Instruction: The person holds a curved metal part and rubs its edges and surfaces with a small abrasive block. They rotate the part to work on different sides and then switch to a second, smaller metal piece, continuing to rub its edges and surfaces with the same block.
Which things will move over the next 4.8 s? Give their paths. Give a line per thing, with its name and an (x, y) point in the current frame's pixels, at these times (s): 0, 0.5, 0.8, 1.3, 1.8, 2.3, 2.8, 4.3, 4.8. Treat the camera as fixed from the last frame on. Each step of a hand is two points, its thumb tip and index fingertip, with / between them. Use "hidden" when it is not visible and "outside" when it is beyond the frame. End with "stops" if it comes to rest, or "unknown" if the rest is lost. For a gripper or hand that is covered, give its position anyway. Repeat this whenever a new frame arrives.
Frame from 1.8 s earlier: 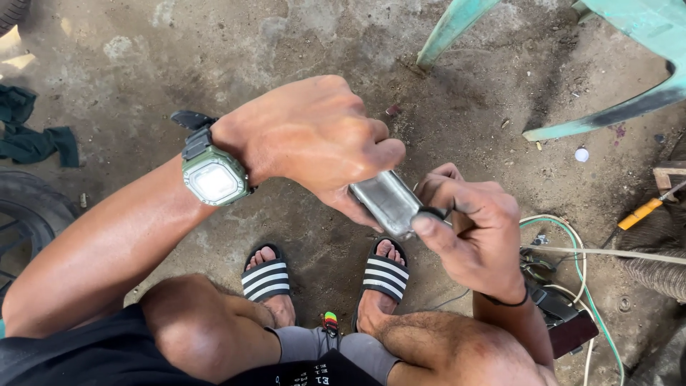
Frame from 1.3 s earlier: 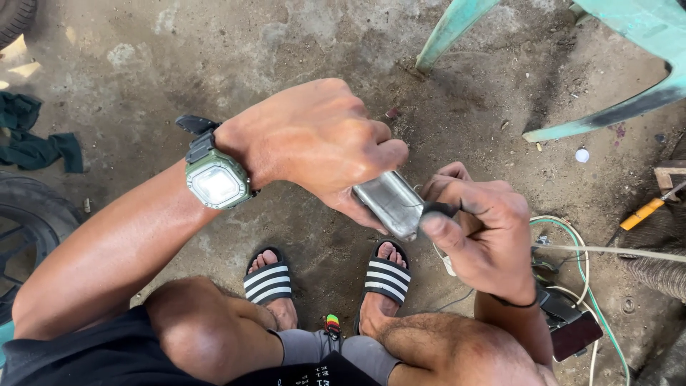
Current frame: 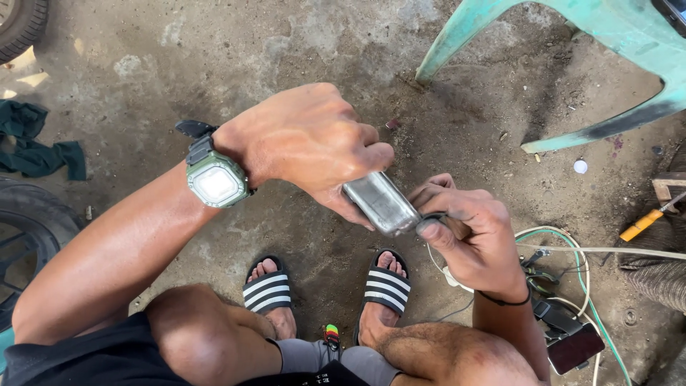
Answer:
small dark abrasive pad: (430, 220) (432, 216) (430, 218) (433, 209) (429, 205) (425, 200) (433, 215) (424, 230) (432, 232)
left hand: (373, 229)/(354, 156) (378, 227)/(360, 155) (382, 233)/(362, 164) (382, 227)/(370, 160) (375, 228)/(363, 158) (372, 220)/(359, 154) (375, 227)/(357, 154) (382, 232)/(353, 170) (377, 236)/(359, 163)
right hand: (421, 230)/(415, 226) (422, 229)/(424, 231) (415, 226)/(438, 239) (421, 220)/(441, 237) (420, 216)/(425, 227) (417, 214)/(414, 222) (422, 226)/(420, 223) (414, 243)/(431, 249) (421, 242)/(425, 244)

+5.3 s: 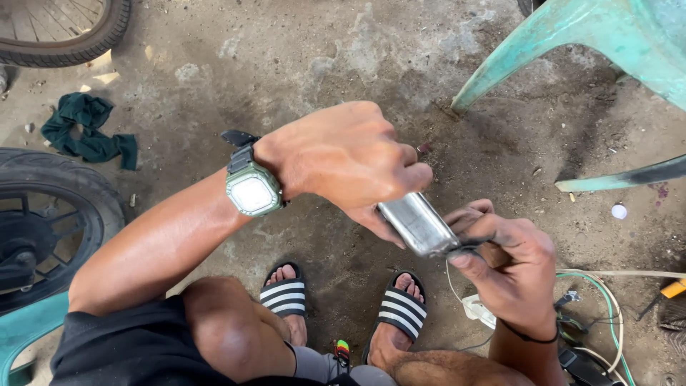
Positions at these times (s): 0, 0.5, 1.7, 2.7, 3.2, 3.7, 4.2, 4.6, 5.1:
curved shiny metal cover: (413, 219) (403, 228) (398, 201) (401, 211) (400, 211) (409, 213) (413, 210) (409, 214) (413, 209)
small dark abrasive pad: (461, 252) (454, 257) (450, 217) (437, 221) (435, 215) (436, 212) (447, 220) (446, 221) (464, 229)
left hand: (400, 250)/(390, 176) (397, 255)/(383, 185) (398, 231)/(375, 168) (389, 238)/(380, 180) (388, 238)/(378, 173) (397, 234)/(392, 177) (399, 230)/(393, 173) (400, 244)/(388, 173) (400, 242)/(389, 169)
right hand: (450, 255)/(458, 255) (443, 270)/(456, 267) (438, 228)/(437, 227) (427, 226)/(448, 246) (428, 221)/(447, 242) (431, 221)/(450, 242) (440, 231)/(441, 239) (439, 232)/(459, 249) (456, 243)/(457, 244)

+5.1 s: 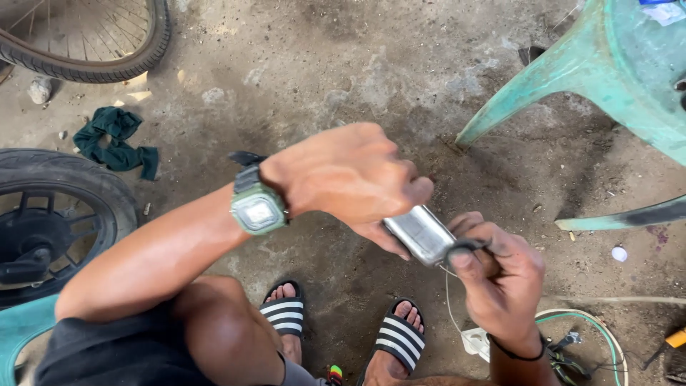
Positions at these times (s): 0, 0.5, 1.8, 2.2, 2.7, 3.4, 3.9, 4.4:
curved shiny metal cover: (416, 229) (393, 236) (352, 235) (357, 231) (380, 212) (386, 191) (388, 194) (383, 189)
small dark abrasive pad: (462, 248) (457, 242) (395, 238) (395, 236) (394, 215) hidden hidden hidden
left hand: (403, 260)/(396, 192) (410, 260)/(361, 215) (363, 264)/(327, 222) (382, 262)/(378, 200) (388, 231)/(407, 186) (400, 206)/(411, 150) (397, 216)/(414, 156) (391, 207)/(407, 146)
right hand: (454, 258)/(455, 262) (448, 263)/(453, 256) (386, 258)/(396, 258) (385, 258)/(379, 245) (393, 222)/(406, 175) (406, 225)/(406, 165) (401, 251)/(396, 204) (401, 246)/(404, 195)

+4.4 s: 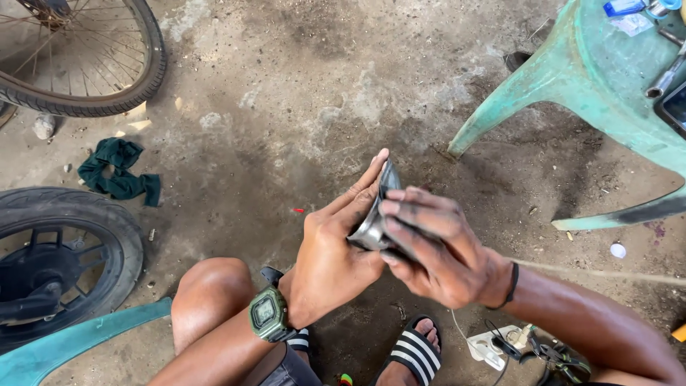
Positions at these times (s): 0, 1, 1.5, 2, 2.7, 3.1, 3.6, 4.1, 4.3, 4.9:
curved shiny metal cover: (374, 214) (375, 211) (376, 213) (371, 230) (367, 244) (375, 244) (374, 240) (377, 240) (372, 240) (389, 241)
small dark abrasive pad: hidden hidden hidden hidden (392, 228) (397, 227) (393, 222) (391, 221) (391, 221) (418, 225)
left hand: (383, 231)/(393, 174) (386, 220)/(395, 193) (393, 223)/(394, 172) (396, 229)/(411, 185) (373, 260)/(394, 235) (369, 260)/(381, 251) (368, 254)/(368, 250) (367, 251)/(355, 247) (366, 250)/(364, 245) (371, 246)/(412, 228)
right hand: (393, 268)/(392, 221) (379, 249)/(381, 200) (387, 260)/(389, 201) (415, 240)/(387, 222) (389, 239)/(376, 231) (392, 240)/(395, 239) (389, 237)/(394, 235) (384, 236)/(400, 234) (383, 231)/(398, 230) (419, 234)/(412, 233)

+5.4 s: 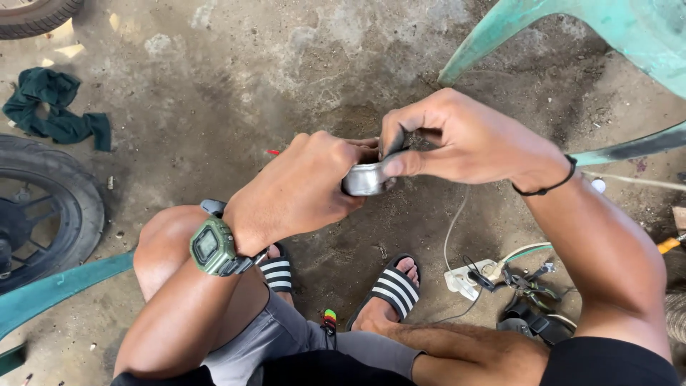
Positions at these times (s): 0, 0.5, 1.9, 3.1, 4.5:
curved shiny metal cover: (367, 178) (362, 176) (318, 170) (292, 150) (327, 135)
small dark abrasive pad: (390, 160) (372, 162) (348, 165) hidden (324, 220)
left hand: (352, 190)/(374, 175) (345, 188)/(364, 179) (321, 194)/(294, 175) (308, 156)/(303, 181) (350, 165)/(307, 136)
right hand: (385, 173)/(394, 173) (359, 178)/(389, 172) (336, 182)/(361, 163) (312, 189)/(296, 115) (371, 135)/(362, 123)

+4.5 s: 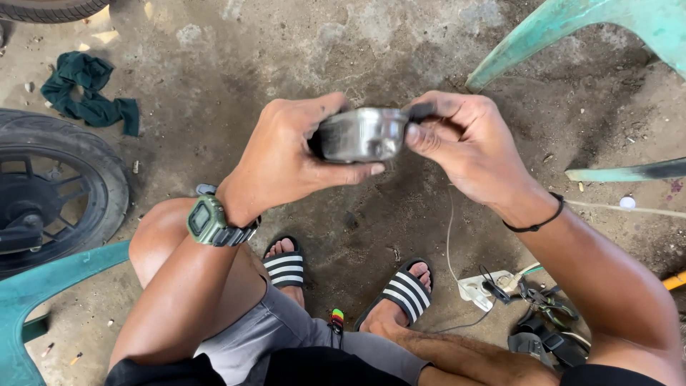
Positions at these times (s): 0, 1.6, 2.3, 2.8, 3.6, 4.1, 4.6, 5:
curved shiny metal cover: (359, 135) hidden (348, 145) (350, 146) (356, 143) (355, 145) stops
small dark abrasive pad: (349, 220) hidden hidden hidden (353, 153) (355, 151) (349, 164) (350, 120)
right hand: (403, 138)/(394, 124) (359, 218)/(362, 208) (351, 198)/(351, 188) (349, 176)/(347, 163) (361, 166)/(379, 153) (352, 159)/(345, 136) (348, 175)/(341, 132) (361, 125)/(398, 80)

